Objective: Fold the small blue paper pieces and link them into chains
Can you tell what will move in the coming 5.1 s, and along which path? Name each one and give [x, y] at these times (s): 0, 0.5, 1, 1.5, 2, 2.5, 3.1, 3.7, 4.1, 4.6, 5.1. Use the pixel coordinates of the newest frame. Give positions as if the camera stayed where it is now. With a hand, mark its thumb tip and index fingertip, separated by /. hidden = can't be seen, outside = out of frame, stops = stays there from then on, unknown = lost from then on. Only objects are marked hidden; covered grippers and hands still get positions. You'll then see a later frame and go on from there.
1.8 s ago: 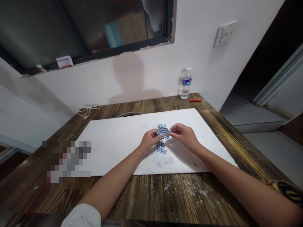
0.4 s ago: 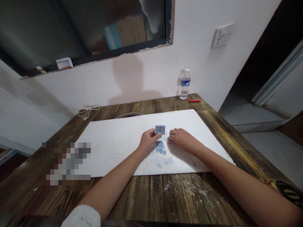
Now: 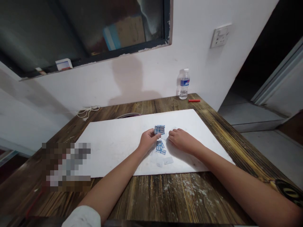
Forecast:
small blue paper piece: hidden hidden hidden hidden hidden hidden hidden hidden [167, 144] [165, 133] [165, 133]
right hand: [170, 140]/[172, 142] [167, 141]/[163, 137] [167, 141]/[167, 142] [169, 141]/[170, 142] [168, 134]/[168, 137] [168, 133]/[171, 135] [165, 133]/[170, 137] [169, 148]/[170, 147] [169, 147]/[168, 147] [169, 136]/[167, 138] [170, 137]/[169, 139]

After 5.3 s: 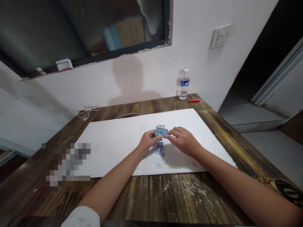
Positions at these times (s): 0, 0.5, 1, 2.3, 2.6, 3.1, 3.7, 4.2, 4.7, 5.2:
left hand: [164, 137]/[163, 135] [163, 136]/[162, 135] [165, 139]/[164, 137] [164, 137]/[161, 137] [163, 136]/[161, 131] [164, 137]/[160, 135] [163, 138]/[162, 130] [161, 134]/[160, 128] [162, 135]/[161, 132] [160, 133]/[158, 132]
right hand: [169, 137]/[167, 138] [168, 136]/[165, 136] [164, 136]/[168, 139] [165, 138]/[163, 132] [165, 139]/[161, 134] [164, 139]/[161, 135] [164, 137]/[165, 135] [165, 138]/[165, 137] [165, 135]/[165, 134] [165, 136]/[163, 131]

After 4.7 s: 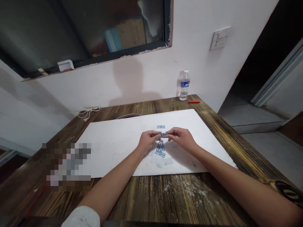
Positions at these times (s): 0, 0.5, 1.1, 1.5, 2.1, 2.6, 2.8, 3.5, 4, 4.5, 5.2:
stack of small blue paper pieces: [163, 136] [161, 132] [157, 128] [156, 128] [156, 128] [156, 128] [157, 129] [161, 135] [162, 134] [163, 135] [160, 131]
small blue paper piece: [159, 148] [159, 148] [159, 148] [162, 151] [162, 151] [163, 150] [163, 150] [166, 134] [164, 134] hidden hidden
left hand: [162, 135]/[162, 133] [161, 133]/[159, 132] [157, 130]/[154, 129] [156, 129]/[153, 129] [156, 129]/[153, 129] [156, 130]/[154, 129] [157, 130]/[154, 130] [163, 136]/[161, 136] [161, 134]/[160, 135] [163, 136]/[161, 135] [159, 132]/[157, 132]
right hand: [166, 135]/[166, 134] [166, 136]/[164, 131] [163, 149]/[161, 149] [163, 151]/[165, 152] [162, 150]/[166, 152] [163, 151]/[165, 151] [163, 148]/[165, 149] [168, 137]/[168, 141] [167, 138]/[164, 137] [167, 135]/[169, 137] [165, 151]/[164, 144]

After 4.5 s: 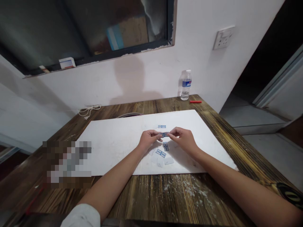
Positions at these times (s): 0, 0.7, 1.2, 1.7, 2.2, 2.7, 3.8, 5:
stack of small blue paper pieces: [164, 134] [161, 130] [161, 131] [161, 131] [159, 130] [157, 129] stops
small blue paper piece: [166, 146] [166, 145] [165, 146] [164, 146] [163, 146] [158, 150] hidden hidden
left hand: [163, 135]/[162, 135] [160, 131]/[158, 131] [161, 131]/[158, 131] [161, 132]/[159, 131] [159, 131]/[157, 130] [156, 129]/[155, 129] stops
right hand: [168, 134]/[170, 137] [166, 150]/[164, 144] [166, 150]/[164, 142] [166, 150]/[164, 142] [165, 151]/[163, 142] [163, 146]/[164, 141] [164, 155]/[165, 146] [163, 154]/[163, 150]

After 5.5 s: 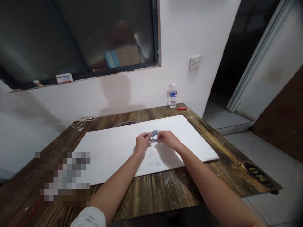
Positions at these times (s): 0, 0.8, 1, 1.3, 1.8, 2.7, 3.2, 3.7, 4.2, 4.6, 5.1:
small blue paper piece: [154, 140] [156, 132] hidden hidden hidden hidden hidden hidden hidden hidden hidden
right hand: [160, 141]/[157, 142] [159, 130]/[158, 130] [161, 132]/[159, 127] [160, 135]/[159, 135] [160, 136]/[159, 137] [159, 132]/[156, 132] [158, 132]/[156, 133] [159, 133]/[154, 134] [157, 132]/[156, 132] [166, 144]/[163, 138] [167, 149]/[166, 145]

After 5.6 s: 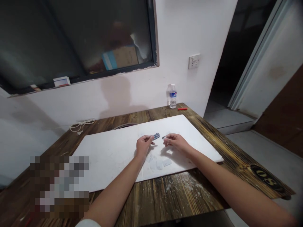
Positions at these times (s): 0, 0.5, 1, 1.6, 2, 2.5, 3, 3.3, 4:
stack of small blue paper pieces: [156, 136] [161, 139] [161, 139] [161, 140] [162, 143] [160, 144] [162, 142] [159, 139] [159, 140]
left hand: [155, 136]/[154, 138] [160, 142]/[159, 142] [160, 140]/[158, 141] [159, 140]/[159, 139] [159, 144]/[161, 143] [160, 145]/[161, 142] [159, 143]/[160, 142] [157, 141]/[156, 139] [158, 141]/[157, 140]
right hand: [163, 140]/[164, 141] [160, 142]/[161, 144] [160, 142]/[164, 140] [164, 140]/[163, 137] [167, 142]/[164, 143] [166, 143]/[165, 144] [168, 145]/[165, 142] [173, 152]/[171, 149] [172, 150]/[172, 148]

